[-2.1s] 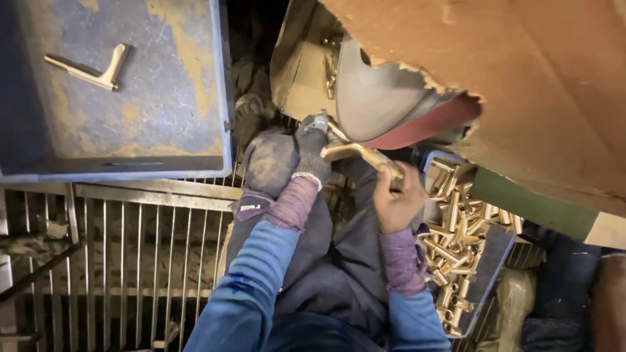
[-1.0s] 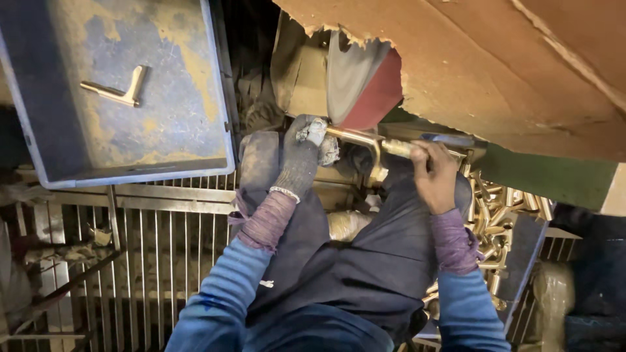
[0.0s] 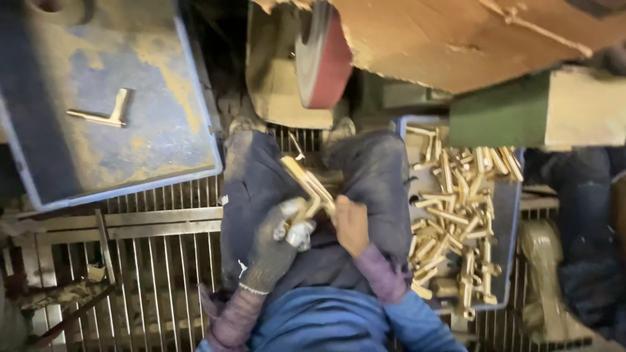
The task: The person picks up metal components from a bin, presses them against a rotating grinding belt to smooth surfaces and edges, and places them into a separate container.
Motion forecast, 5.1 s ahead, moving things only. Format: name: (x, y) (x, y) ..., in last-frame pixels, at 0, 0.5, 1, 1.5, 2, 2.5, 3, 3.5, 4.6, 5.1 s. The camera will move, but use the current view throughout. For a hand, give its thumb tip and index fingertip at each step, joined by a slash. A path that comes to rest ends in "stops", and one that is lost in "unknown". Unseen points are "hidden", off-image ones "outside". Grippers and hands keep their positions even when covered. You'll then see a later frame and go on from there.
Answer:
L-shaped brass lever handle: (308, 184) (239, 154) (185, 143) (129, 132) stops
L-shaped brass lever handle: hidden hidden (425, 243) (433, 202) (300, 192) (284, 205) (292, 206) (301, 207) (323, 121) (322, 123)
short tan holding peg: (333, 210) (316, 195) (391, 212) (459, 227) (342, 223) (327, 234) (329, 241) (321, 259) (361, 121) (363, 122)
left hand: (304, 226)/(302, 205) (232, 191)/(244, 194) (191, 161)/(201, 155) (334, 209)/(330, 181) (294, 182)/(301, 164) (292, 200)/(286, 180) (304, 198)/(295, 175) (310, 207)/(301, 174) (288, 117)/(286, 108) (287, 114)/(285, 111)
right hand: (338, 199)/(331, 215) (304, 203)/(318, 182) (409, 246)/(421, 244) (443, 217)/(452, 215) (336, 225)/(339, 203) (337, 214)/(317, 228) (338, 224)/(321, 229) (328, 230)/(311, 258) (358, 127)/(355, 112) (352, 123)/(350, 121)

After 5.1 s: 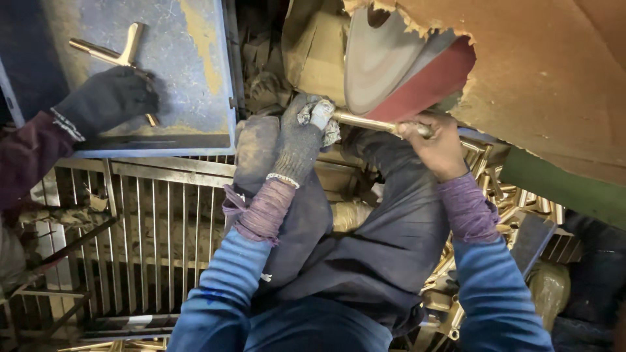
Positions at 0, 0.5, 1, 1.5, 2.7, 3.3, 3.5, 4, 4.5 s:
L-shaped brass lever handle: (367, 122) (385, 130) (386, 123) (378, 120) (366, 135) (360, 125) (359, 121) (357, 120) (357, 125)
short tan holding peg: (415, 129) (420, 143) (427, 132) (425, 133) (410, 169) (397, 153) (393, 146) stops
left hand: (328, 106)/(325, 101) (340, 111)/(342, 108) (343, 105)/(341, 102) (338, 99)/(332, 92) (330, 105)/(338, 108) (333, 94)/(341, 100) (331, 91)/(337, 98) (330, 93)/(338, 99) (329, 95)/(336, 103)
right hand: (402, 128)/(399, 122) (415, 153)/(423, 137) (421, 138)/(429, 124) (418, 134)/(411, 131) (415, 178)/(421, 165) (401, 161)/(406, 147) (395, 153)/(402, 139) (391, 152)/(402, 137) (386, 155)/(399, 138)

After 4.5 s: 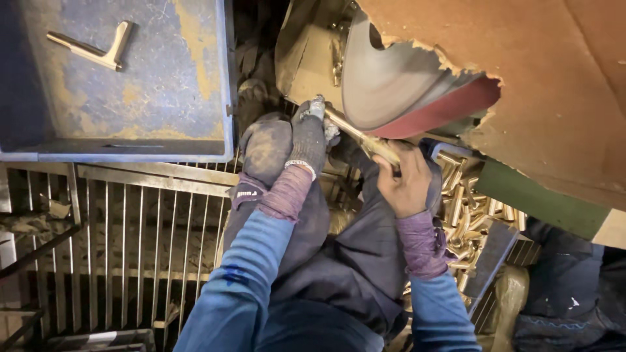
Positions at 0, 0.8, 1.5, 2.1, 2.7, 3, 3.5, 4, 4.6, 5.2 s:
L-shaped brass lever handle: (350, 129) (356, 132) (354, 132) (358, 152) (363, 170) (364, 137) (355, 132) (355, 133) (358, 131) (352, 127)
short tan holding peg: (383, 152) (391, 156) (390, 152) (397, 189) (396, 197) (398, 159) (391, 150) (392, 154) (397, 153) (392, 146)
left hand: (321, 99)/(327, 107) (325, 97)/(329, 104) (327, 97)/(331, 103) (314, 121)/(317, 112) (323, 127)/(327, 124) (330, 98)/(338, 104) (325, 95)/(333, 97) (327, 95)/(336, 98) (331, 97)/(339, 101) (326, 92)/(331, 99)
right hand: (379, 157)/(392, 142) (382, 160)/(400, 150) (384, 154)/(399, 147) (391, 195)/(405, 183) (402, 208)/(412, 201) (407, 173)/(414, 158) (395, 159)/(407, 146) (393, 163)/(408, 152) (396, 162)/(412, 151) (390, 149)/(404, 142)

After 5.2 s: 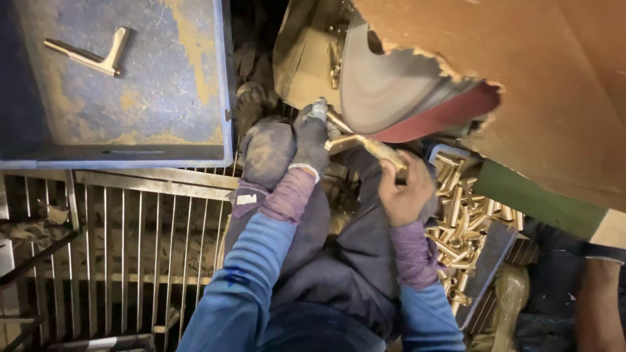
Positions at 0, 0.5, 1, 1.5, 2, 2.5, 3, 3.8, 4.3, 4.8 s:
L-shaped brass lever handle: (346, 138) (358, 158) (364, 138) (349, 180) (339, 226) (311, 203) (218, 156) (150, 111) stops
L-shaped brass lever handle: hidden hidden hidden hidden hidden hidden hidden (416, 245) (409, 232) (319, 231)
short tan holding peg: (386, 156) (414, 184) (406, 151) (382, 237) (377, 311) (347, 243) (305, 205) (385, 238) (435, 260) (366, 267)
left hand: (321, 102)/(326, 108) (325, 150)/(329, 140) (333, 117)/(334, 119) (320, 194)/(321, 170) (311, 252)/(303, 198) (331, 274)/(329, 247) (252, 207)/(247, 212) (286, 227)/(280, 224) (431, 299)/(417, 241) (315, 211)/(304, 183)
right hand: (385, 159)/(399, 152) (411, 192)/(424, 181) (419, 152)/(417, 155) (394, 232)/(373, 237) (395, 309)/(359, 290) (356, 235)/(340, 234) (294, 216)/(312, 198) (407, 240)/(417, 238) (443, 243)/(439, 236) (358, 269)/(367, 262)

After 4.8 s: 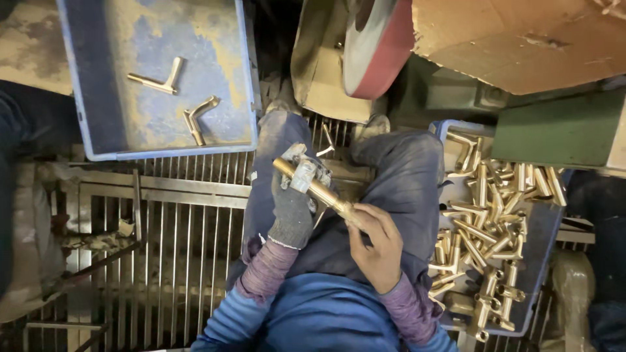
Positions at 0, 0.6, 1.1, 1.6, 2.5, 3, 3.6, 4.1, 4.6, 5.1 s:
L-shaped brass lever handle: (311, 184) (321, 191) (329, 191) (362, 177) (362, 115) (364, 123) (371, 120) (373, 117) (371, 122) (367, 119)
short tan holding peg: (354, 216) (353, 235) (347, 239) (394, 202) (401, 119) (402, 132) (409, 126) (410, 129) (408, 125) (414, 133)
left hand: (308, 167)/(300, 148) (327, 177)/(316, 147) (344, 183)/(334, 153) (326, 159)/(327, 138) (331, 106)/(330, 104) (332, 103)/(333, 103) (335, 107)/(332, 103) (342, 104)/(336, 99) (335, 108)/(334, 102) (333, 100)/(337, 103)
right hand: (349, 221)/(353, 208) (359, 220)/(345, 220) (355, 221)/(338, 244) (385, 202)/(385, 187) (394, 124)/(401, 113) (402, 123)/(399, 132) (410, 134)/(414, 123) (408, 118)/(404, 126) (401, 131)/(408, 119) (411, 143)/(414, 131)

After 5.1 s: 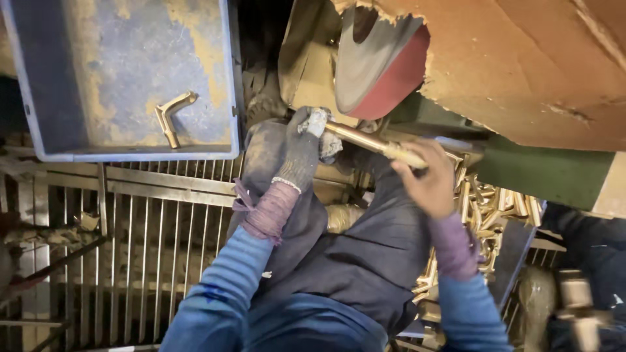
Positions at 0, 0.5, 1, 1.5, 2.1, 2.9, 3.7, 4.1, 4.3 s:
L-shaped brass lever handle: (357, 138) (353, 141) (345, 134) (343, 136) (347, 144) (340, 142) (350, 153) (354, 145) (351, 142)
short tan holding peg: (405, 155) (384, 166) (378, 154) (376, 156) (380, 160) (370, 156) (389, 183) (384, 167) (380, 160)
right hand: (401, 166)/(405, 154) (393, 175)/(393, 161) (380, 163)/(385, 149) (378, 164)/(385, 148) (376, 165)/(388, 153) (363, 160)/(380, 150) (389, 192)/(395, 176) (400, 183)/(396, 165) (392, 175)/(392, 158)

